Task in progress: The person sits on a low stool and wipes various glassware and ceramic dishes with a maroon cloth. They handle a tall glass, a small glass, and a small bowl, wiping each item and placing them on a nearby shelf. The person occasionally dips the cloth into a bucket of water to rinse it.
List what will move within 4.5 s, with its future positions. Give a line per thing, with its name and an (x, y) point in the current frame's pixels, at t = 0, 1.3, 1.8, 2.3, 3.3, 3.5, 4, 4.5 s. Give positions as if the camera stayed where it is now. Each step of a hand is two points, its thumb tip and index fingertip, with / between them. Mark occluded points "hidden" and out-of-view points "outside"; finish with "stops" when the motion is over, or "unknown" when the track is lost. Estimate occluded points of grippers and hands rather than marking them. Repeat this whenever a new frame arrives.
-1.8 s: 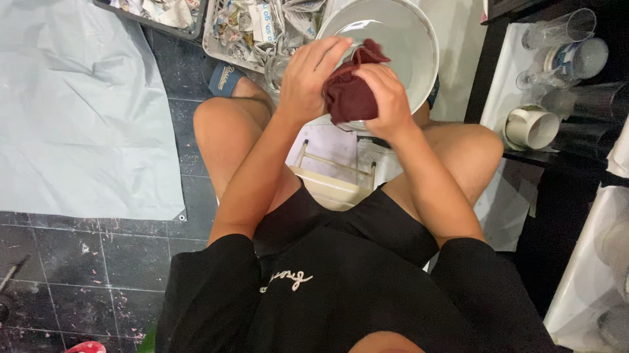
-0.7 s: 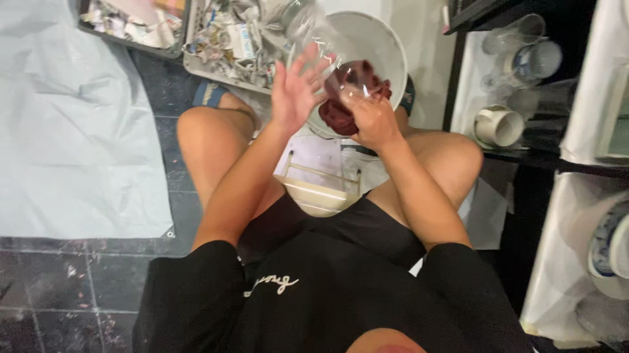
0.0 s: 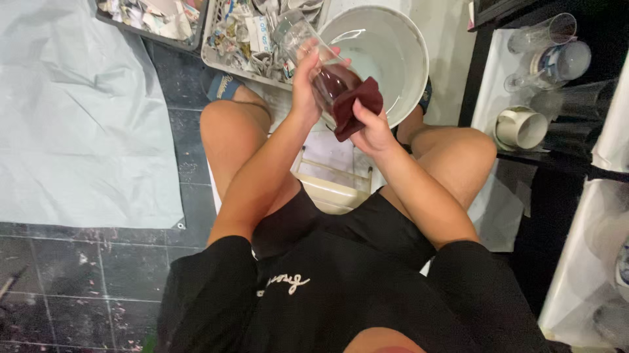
maroon cloth: (352, 101) (329, 85) (355, 68) (342, 77) (377, 106) (374, 102) (348, 106) (356, 107)
tall clear glass carafe: (314, 64) (322, 68) (352, 97) (327, 77) (353, 94) (354, 101) (324, 79) (331, 78)
left hand: (312, 54)/(316, 41) (308, 54)/(326, 47) (327, 59)/(351, 51) (300, 48)/(335, 42) (334, 82)/(367, 56) (350, 86)/(372, 67) (332, 61)/(334, 43) (298, 54)/(329, 52)
right hand: (358, 104)/(352, 85) (327, 110)/(348, 48) (353, 63)/(349, 42) (339, 99)/(353, 59) (372, 86)/(346, 75) (358, 118)/(340, 89) (337, 122)/(339, 86) (343, 122)/(354, 85)

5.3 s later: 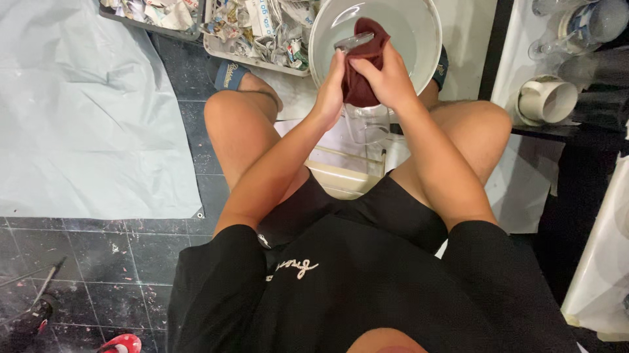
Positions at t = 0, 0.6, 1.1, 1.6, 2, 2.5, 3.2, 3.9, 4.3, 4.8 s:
maroon cloth: (363, 67) (348, 85) (355, 113) (366, 96) (350, 90) (355, 91) (337, 99) (368, 61) (353, 68) (333, 105)
tall clear glass carafe: (363, 90) (322, 53) (327, 80) (344, 63) (334, 49) (327, 50) (315, 52) (324, 51) (315, 53) (314, 57)
left hand: (334, 54)/(352, 46) (278, 28)/(320, 16) (302, 55)/(339, 27) (332, 49)/(344, 20) (346, 44)/(343, 34) (322, 35)/(338, 21) (277, 21)/(301, 11) (307, 37)/(318, 32) (302, 36)/(324, 35) (284, 29)/(300, 14)
right hand: (356, 62)/(366, 32) (342, 91)/(348, 58) (340, 95)/(317, 104) (359, 84)/(336, 80) (337, 99)/(356, 71) (349, 87)/(343, 73) (346, 86)/(331, 81) (356, 63)/(361, 52) (346, 75)/(346, 63) (328, 97)/(325, 96)

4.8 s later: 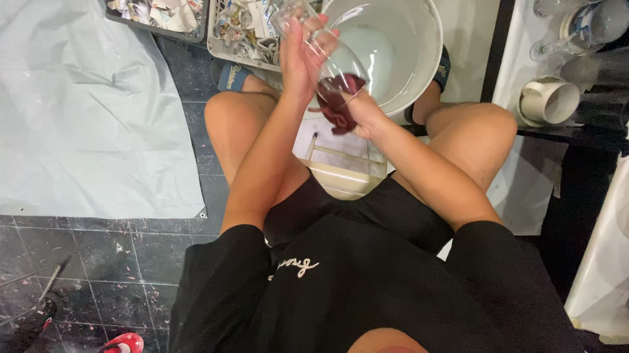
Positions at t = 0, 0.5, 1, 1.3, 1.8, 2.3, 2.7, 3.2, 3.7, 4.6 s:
maroon cloth: (339, 101) (377, 104) (350, 92) (355, 91) (369, 54) (361, 60) (349, 85) (368, 54) (367, 56) (523, 168)
tall clear glass carafe: (319, 51) (296, 41) (326, 78) (348, 95) (358, 108) (335, 81) (309, 58) (323, 38) (309, 49) (513, 121)
left hand: (289, 23)/(306, 7) (242, 20)/outside (301, 52)/(333, 43) (324, 67)/(351, 61) (367, 81)/(360, 72) (332, 52)/(339, 43) (264, 25)/(288, 10) (296, 30)/(316, 14) (294, 45)/(295, 21) (435, 49)/(445, 39)
right hand: (333, 93)/(330, 92) (389, 64)/(370, 65) (344, 139)/(339, 85) (342, 104)/(350, 78) (378, 40)/(359, 39) (350, 80)/(345, 85) (334, 114)/(342, 53) (365, 61)/(367, 41) (344, 69)/(351, 48) (533, 158)/(530, 151)

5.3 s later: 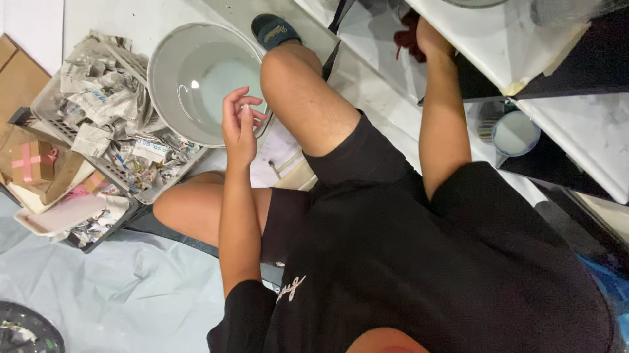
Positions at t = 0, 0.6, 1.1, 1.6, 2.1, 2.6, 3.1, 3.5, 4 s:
maroon cloth: (409, 39) hidden hidden (434, 155) (465, 161) (484, 156) (490, 168) (468, 156) (319, 98)
small blue-rimmed white bowl: (516, 133) (516, 133) (516, 133) (516, 133) (516, 133) (511, 148) (515, 158) (470, 144) (222, 126)
left hand: (247, 105)/(245, 89) (248, 102)/(248, 89) (252, 100)/(251, 85) (424, 137)/(434, 129) (466, 174)/(478, 165) (445, 166)/(456, 157) (445, 162)/(449, 153) (413, 130)/(421, 113) (221, 135)/(207, 114)

